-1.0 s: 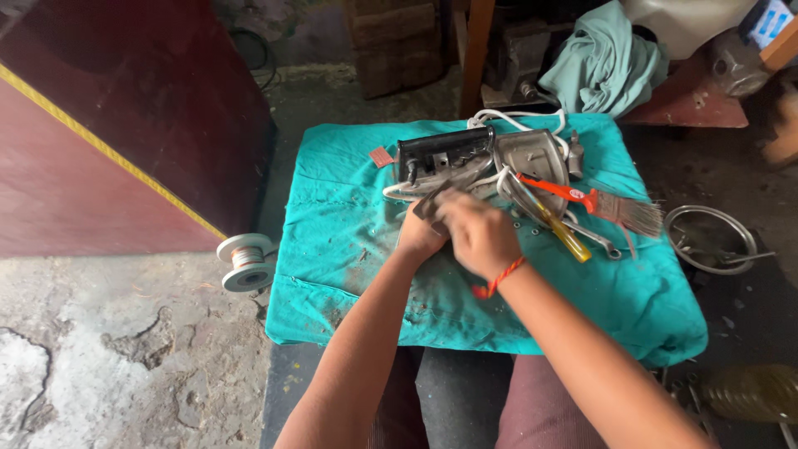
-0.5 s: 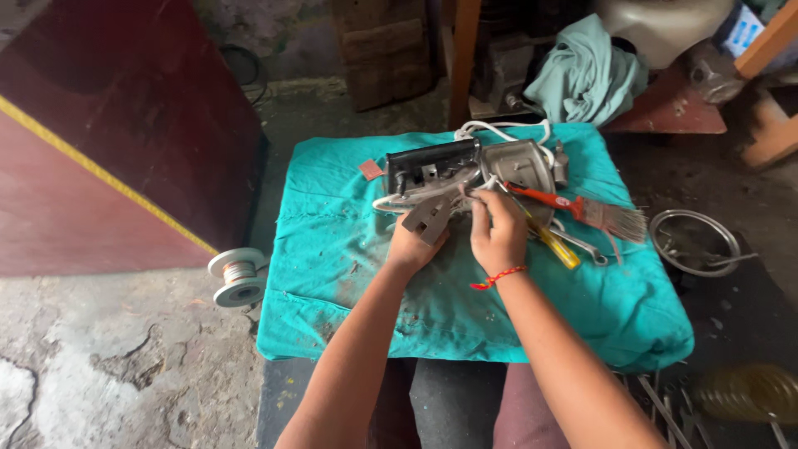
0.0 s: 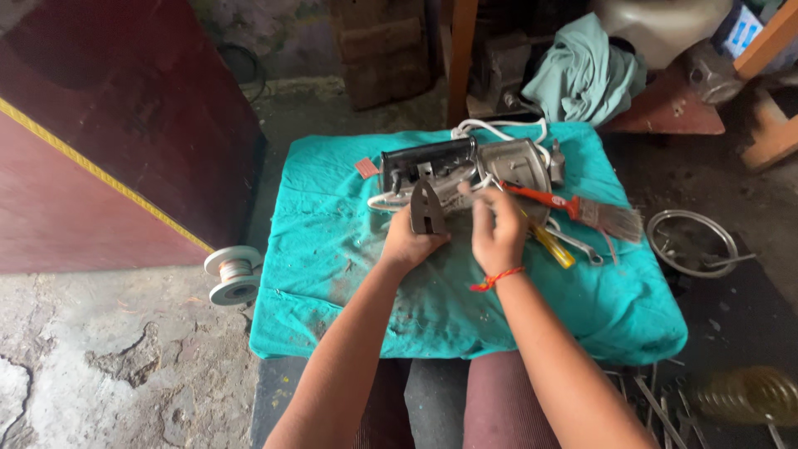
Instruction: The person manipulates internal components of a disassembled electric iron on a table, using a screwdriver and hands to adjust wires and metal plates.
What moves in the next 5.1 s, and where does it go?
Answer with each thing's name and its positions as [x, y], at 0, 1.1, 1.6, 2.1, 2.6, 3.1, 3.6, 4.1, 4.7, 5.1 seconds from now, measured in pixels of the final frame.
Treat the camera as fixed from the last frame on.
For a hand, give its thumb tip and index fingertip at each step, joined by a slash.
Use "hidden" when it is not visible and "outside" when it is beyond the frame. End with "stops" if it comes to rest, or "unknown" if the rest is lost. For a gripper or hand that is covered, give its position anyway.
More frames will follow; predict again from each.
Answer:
pointed metal iron plate: [426, 210] [430, 222] [429, 230] [430, 225] [427, 230] [434, 228] [435, 225] [449, 221] stops
small worn sandpaper scrap: [465, 188] [439, 211] [434, 214] [443, 211] [445, 212] [447, 212] [455, 202] hidden hidden hidden
left hand: [449, 239]/[435, 217] [448, 233]/[444, 231] [445, 232]/[439, 234] [446, 231]/[438, 231] [449, 232]/[444, 228] [445, 229]/[441, 226] [452, 227]/[444, 228] [436, 228]/[444, 212] [443, 220]/[436, 221] [436, 212]/[432, 214]
right hand: [480, 203]/[476, 197] [450, 220]/[445, 210] [447, 221]/[443, 215] [450, 215]/[448, 210] [440, 227]/[433, 216] [452, 215]/[450, 207] [458, 211]/[459, 197] [454, 235]/[438, 201] [448, 234]/[450, 190] [441, 241]/[445, 196]

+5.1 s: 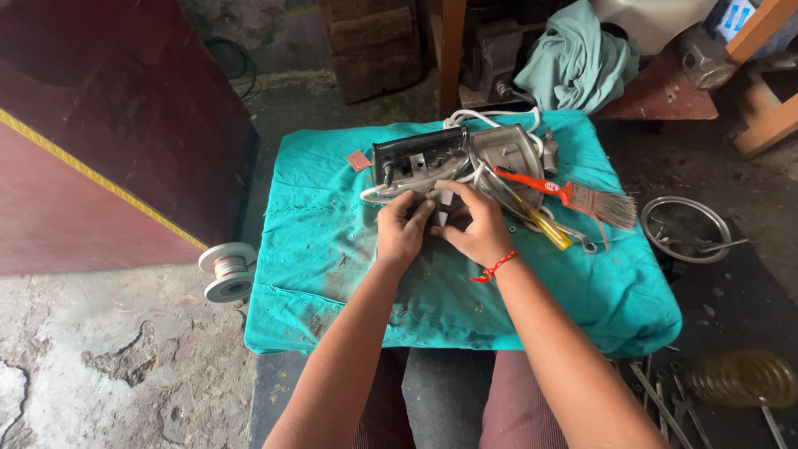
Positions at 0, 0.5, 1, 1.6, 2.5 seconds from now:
right hand: [436, 231]/[438, 186] [450, 207]/[456, 172] [440, 219]/[448, 175] [437, 222]/[446, 177] [436, 226]/[443, 176]

